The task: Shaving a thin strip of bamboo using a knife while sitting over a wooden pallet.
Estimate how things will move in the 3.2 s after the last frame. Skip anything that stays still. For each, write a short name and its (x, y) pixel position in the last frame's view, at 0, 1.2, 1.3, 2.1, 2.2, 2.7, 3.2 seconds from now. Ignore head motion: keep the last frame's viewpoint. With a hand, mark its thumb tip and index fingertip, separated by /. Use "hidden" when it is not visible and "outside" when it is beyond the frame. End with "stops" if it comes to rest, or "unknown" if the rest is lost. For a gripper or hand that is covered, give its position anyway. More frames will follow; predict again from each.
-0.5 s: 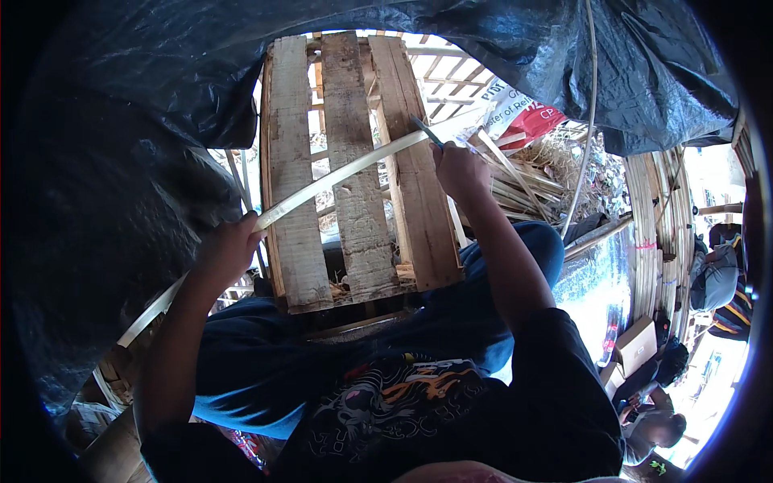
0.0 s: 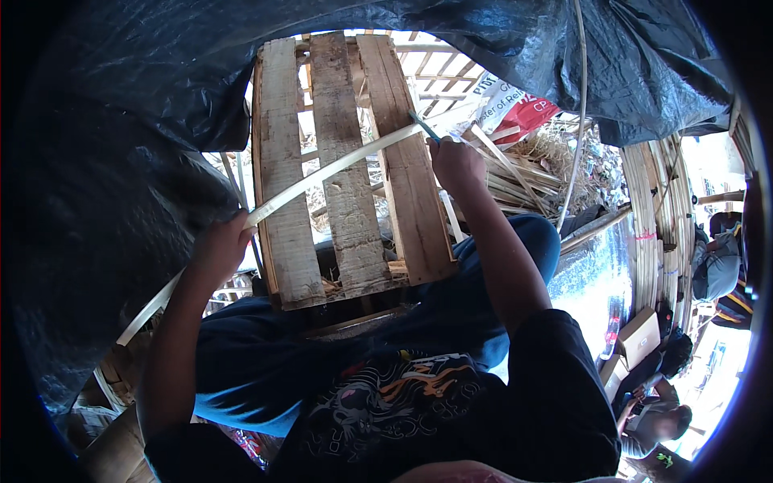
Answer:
long pale bamboo strip: (316, 178) (307, 183) (306, 183) (312, 173) (312, 174) (323, 177) (334, 168)
small knife: (426, 128) (432, 105) (433, 106) (450, 114) (450, 115) (454, 116) (455, 108)
left hand: (251, 230)/(245, 223) (256, 234)/(249, 230) (255, 234)/(247, 229) (243, 233)/(234, 226) (243, 234)/(234, 227) (240, 243)/(233, 231) (235, 247)/(230, 234)
right hand: (431, 140)/(442, 152) (436, 116)/(448, 127) (437, 118)/(449, 128) (450, 116)/(458, 127) (451, 116)/(459, 127) (454, 116)/(463, 127) (455, 116)/(458, 118)

